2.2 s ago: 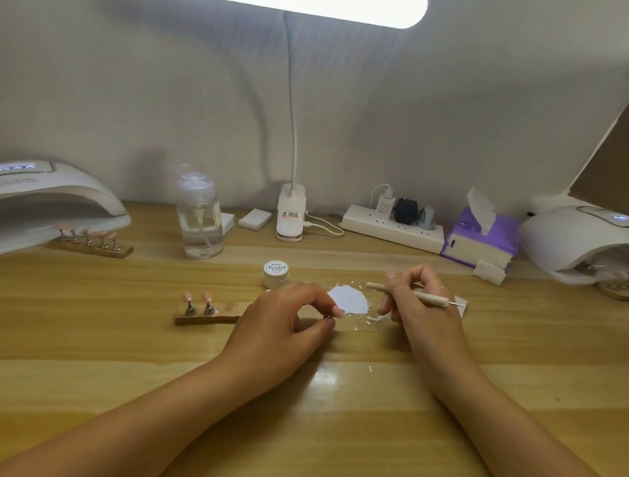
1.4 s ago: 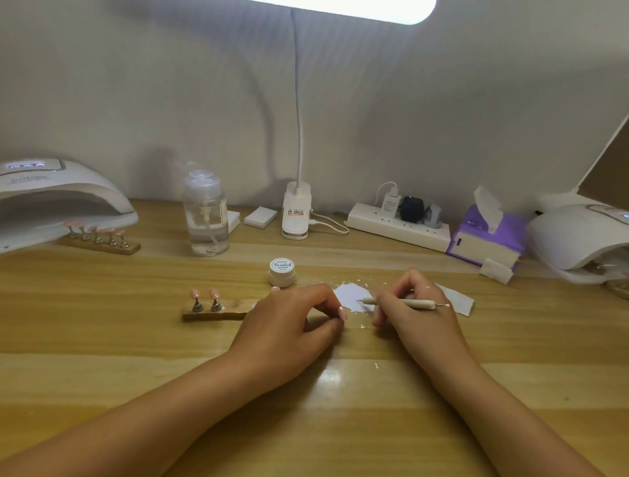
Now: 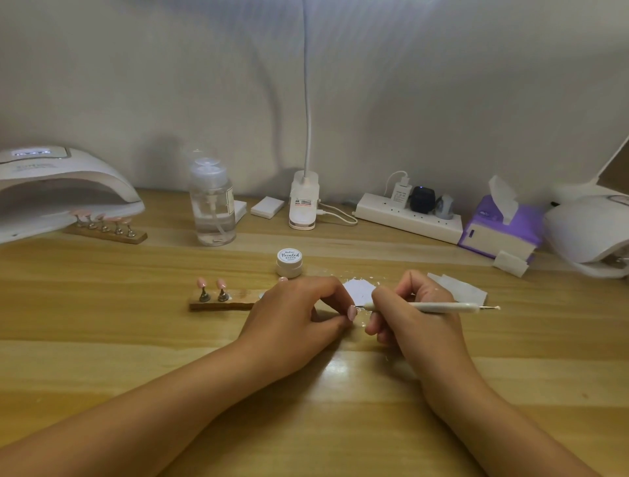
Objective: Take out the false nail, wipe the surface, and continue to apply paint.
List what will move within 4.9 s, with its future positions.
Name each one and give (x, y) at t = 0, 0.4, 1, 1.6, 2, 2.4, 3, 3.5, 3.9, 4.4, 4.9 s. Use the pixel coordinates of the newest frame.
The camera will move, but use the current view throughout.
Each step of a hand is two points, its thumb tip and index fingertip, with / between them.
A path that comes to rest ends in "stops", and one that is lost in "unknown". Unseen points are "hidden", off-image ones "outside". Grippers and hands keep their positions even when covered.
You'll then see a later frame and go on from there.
white dotting tool: (427, 308) (425, 308) (426, 308) (427, 308) (440, 306) (442, 304) (439, 294) (444, 296) (436, 304) (428, 308) (427, 308)
right hand: (371, 297)/(390, 307) (370, 296)/(387, 307) (370, 296)/(388, 308) (371, 297)/(388, 308) (384, 281)/(394, 295) (401, 268)/(405, 289) (392, 285)/(408, 300) (389, 258)/(405, 280) (380, 278)/(397, 293) (375, 302)/(387, 311) (375, 301)/(389, 310)

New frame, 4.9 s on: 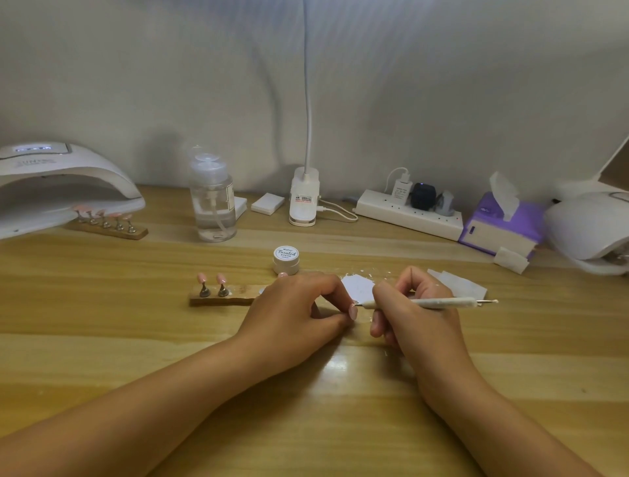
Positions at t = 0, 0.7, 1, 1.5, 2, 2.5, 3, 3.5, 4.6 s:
white dotting tool: (427, 303) (439, 297) (431, 300) (424, 302) (423, 302) (453, 290) (411, 294) (410, 295) (433, 292)
right hand: (375, 297)/(388, 305) (392, 256)/(389, 278) (369, 278)/(389, 290) (369, 299)/(386, 310) (368, 298)/(388, 309) (403, 245)/(408, 265) (381, 279)/(394, 296) (380, 282)/(391, 297) (386, 252)/(386, 272)

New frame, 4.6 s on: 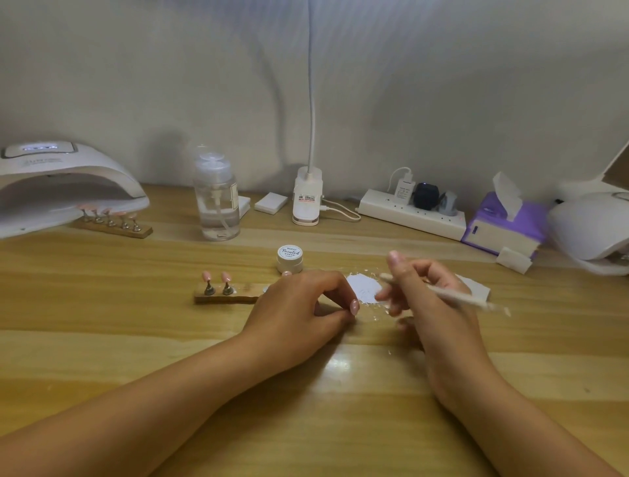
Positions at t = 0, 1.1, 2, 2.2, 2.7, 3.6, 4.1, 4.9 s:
white dotting tool: (436, 291) (425, 300) (428, 299) (427, 300) (428, 299) (425, 300) (430, 298) (421, 267)
right hand: (390, 251)/(390, 271) (374, 292)/(391, 302) (374, 295)/(396, 306) (374, 295)/(395, 306) (377, 297)/(397, 306) (375, 300)/(391, 311) (380, 288)/(400, 304) (436, 248)/(458, 252)

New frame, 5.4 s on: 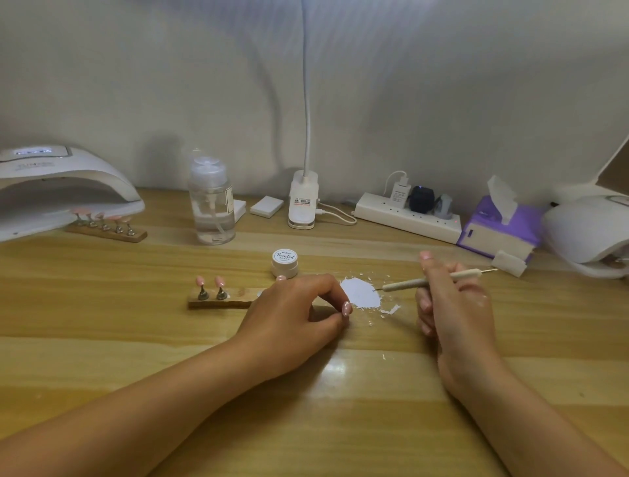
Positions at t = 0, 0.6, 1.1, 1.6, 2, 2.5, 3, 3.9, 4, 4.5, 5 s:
white dotting tool: (434, 280) (418, 292) (409, 297) (410, 294) (406, 301) (407, 302) (404, 303) (421, 304) stops
right hand: (428, 250)/(432, 275) (384, 272)/(395, 292) (371, 280)/(384, 299) (378, 269)/(388, 288) (374, 286)/(383, 298) (374, 285)/(384, 297) (372, 285)/(380, 294) (368, 290)/(389, 301) (369, 291)/(391, 302) (367, 291)/(384, 300) (368, 290)/(386, 299)

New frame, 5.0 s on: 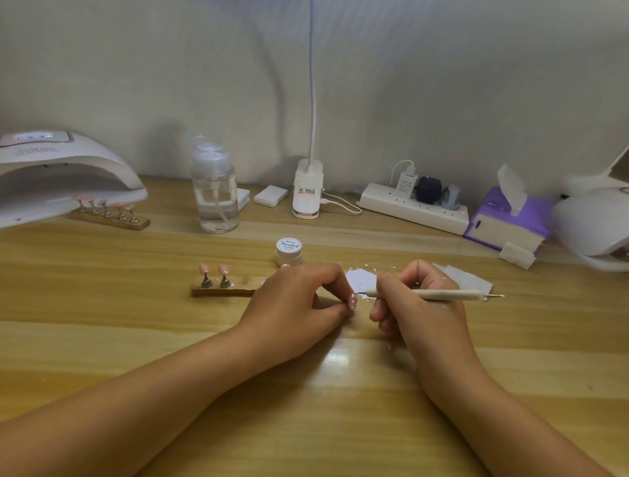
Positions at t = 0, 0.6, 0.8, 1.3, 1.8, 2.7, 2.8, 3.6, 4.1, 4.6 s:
right hand: (375, 279)/(393, 289) (371, 279)/(390, 290) (380, 270)/(399, 286) (372, 267)/(393, 283) (365, 290)/(384, 298) (366, 290)/(384, 299) (370, 277)/(389, 293) (376, 289)/(400, 300) (373, 291)/(391, 303) (379, 285)/(399, 301)

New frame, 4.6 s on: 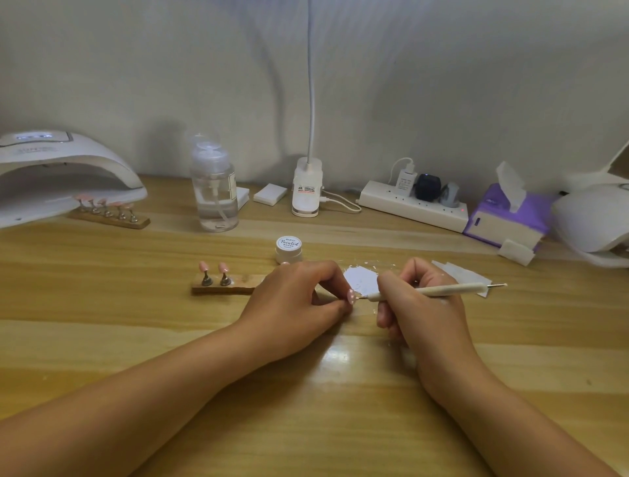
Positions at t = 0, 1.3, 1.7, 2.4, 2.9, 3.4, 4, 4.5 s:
white dotting tool: (429, 291) (408, 280) (399, 307) stops
pink false nail: (351, 297) (350, 296) (349, 295) (350, 293) (349, 286) (352, 273) (347, 266) (352, 269)
small white wipe: (463, 274) (463, 274) (463, 274) (483, 259) (488, 247) (390, 258) (366, 271) (365, 270)
left hand: (353, 302)/(352, 301) (349, 301)/(355, 303) (346, 302)/(355, 303) (349, 298)/(355, 300) (351, 288)/(354, 292) (353, 279)/(359, 278) (342, 274)/(360, 265) (348, 276)/(364, 267)
right hand: (378, 283)/(398, 298) (417, 276)/(394, 252) (459, 274)/(433, 241) (474, 251)/(476, 263) (481, 241)/(472, 232) (388, 263)/(385, 257) (353, 282)/(358, 282) (354, 279)/(360, 279)

